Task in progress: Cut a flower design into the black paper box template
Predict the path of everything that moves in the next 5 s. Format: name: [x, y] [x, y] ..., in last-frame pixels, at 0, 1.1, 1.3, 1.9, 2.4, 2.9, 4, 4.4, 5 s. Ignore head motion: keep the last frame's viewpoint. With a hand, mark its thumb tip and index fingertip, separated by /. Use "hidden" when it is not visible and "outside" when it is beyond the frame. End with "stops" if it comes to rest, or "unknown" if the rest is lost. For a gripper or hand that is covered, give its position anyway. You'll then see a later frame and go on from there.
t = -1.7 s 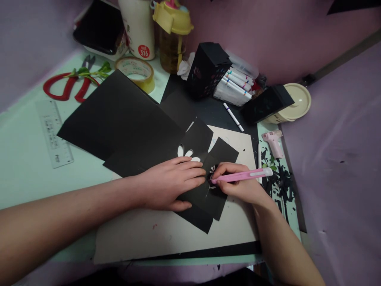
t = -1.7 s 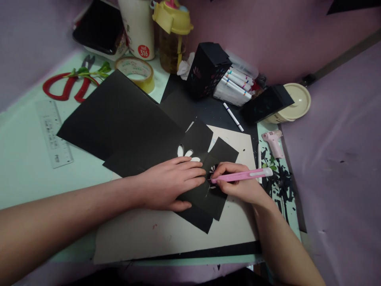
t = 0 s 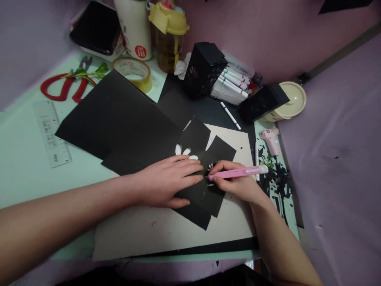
pink craft knife: [238, 172] [239, 171] [239, 175] [239, 192] [239, 191] [239, 196] [251, 182] [239, 181] [229, 183]
right hand: [214, 179]/[211, 178] [211, 172]/[216, 178] [212, 173]/[211, 172] [213, 178]/[212, 180] [213, 179]/[213, 181] [213, 179]/[214, 184] [221, 173]/[221, 174] [234, 197]/[227, 154] [232, 186]/[220, 175]

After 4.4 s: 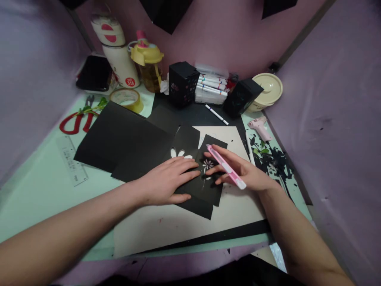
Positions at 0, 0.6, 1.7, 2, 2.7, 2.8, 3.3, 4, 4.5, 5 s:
pink craft knife: [226, 167] [222, 172] [219, 176] [217, 175] [221, 180] [221, 180] [219, 180] [228, 170] [252, 170] [235, 174]
right hand: [225, 181]/[213, 147] [225, 175]/[212, 167] [221, 176]/[207, 174] [214, 177]/[206, 177] [215, 179]/[207, 174] [216, 179]/[208, 173] [219, 182]/[205, 175] [231, 176]/[217, 166] [234, 161]/[236, 156] [216, 172]/[215, 174]

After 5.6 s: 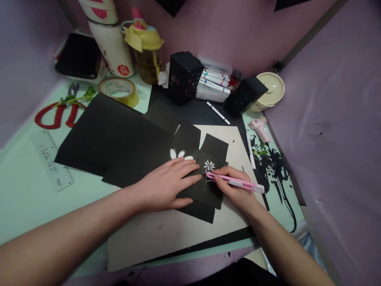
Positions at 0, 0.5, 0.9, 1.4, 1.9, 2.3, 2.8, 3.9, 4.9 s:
pink craft knife: [235, 182] [235, 185] [237, 182] [237, 182] [238, 183] [236, 181] [237, 182] [239, 195] [238, 203]
left hand: [190, 200]/[201, 177] [192, 198]/[200, 177] [200, 183]/[201, 181] [206, 174]/[205, 177] [206, 174]/[204, 177] [204, 173]/[202, 179] stops
right hand: [215, 177]/[212, 177] [215, 179]/[213, 180] [217, 178]/[216, 181] [218, 179]/[218, 183] [218, 179]/[221, 185] [217, 178]/[216, 181] [219, 178]/[217, 181] [222, 187]/[217, 183] [221, 188]/[218, 192]

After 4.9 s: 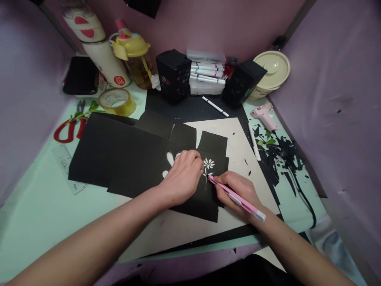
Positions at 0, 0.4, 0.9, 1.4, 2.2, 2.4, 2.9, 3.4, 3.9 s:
pink craft knife: [236, 198] [250, 187] [243, 183] [282, 178] [230, 187] [229, 187] [227, 185] [236, 175] [235, 163]
left hand: [201, 168]/[202, 173] [198, 161]/[199, 167] [201, 163]/[204, 167] [199, 169]/[200, 162] stops
right hand: [218, 184]/[215, 188] [229, 174]/[225, 165] [224, 171]/[223, 159] [265, 162]/[259, 148] [212, 178]/[210, 175] [211, 179]/[210, 175] [210, 178]/[209, 174] [215, 170]/[213, 165] [216, 167]/[216, 166]

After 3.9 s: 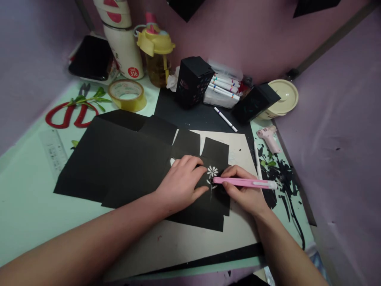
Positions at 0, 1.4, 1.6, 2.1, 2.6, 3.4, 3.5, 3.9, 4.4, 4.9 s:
left hand: [206, 187]/[205, 173] [206, 186]/[206, 173] [206, 187]/[206, 172] [207, 187]/[206, 173] [206, 186]/[206, 172] [206, 187]/[206, 172] [207, 187]/[206, 172] [207, 188]/[206, 172] [208, 186]/[207, 173] [208, 178]/[208, 177]
right hand: [224, 182]/[224, 182] [220, 184]/[220, 184] [219, 183]/[220, 185] [220, 183]/[221, 184] [221, 182]/[223, 183] [222, 180]/[224, 181] [220, 182]/[221, 184] [223, 179]/[225, 181] [224, 173]/[222, 167] [224, 172]/[219, 165]

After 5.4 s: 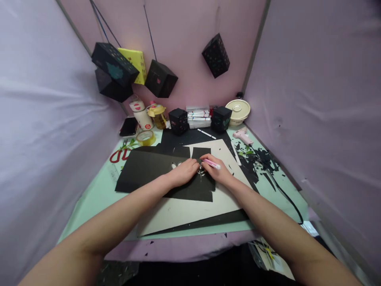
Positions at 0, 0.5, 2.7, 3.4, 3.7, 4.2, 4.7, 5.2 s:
black paper box template: [166, 171] [166, 170] [165, 171] [164, 180] [162, 180] [160, 176] stops
left hand: [201, 175]/[202, 168] [199, 169]/[199, 162] [196, 162]/[194, 156] [196, 184]/[202, 178] [196, 186]/[200, 177] [198, 185]/[200, 175] [198, 185]/[200, 176] [196, 189]/[199, 179]
right hand: [203, 163]/[200, 161] [203, 165]/[199, 162] [200, 166]/[197, 162] [203, 159]/[203, 158] [203, 163]/[203, 165] [205, 170]/[202, 169] [204, 168]/[202, 167] [205, 168]/[205, 168]

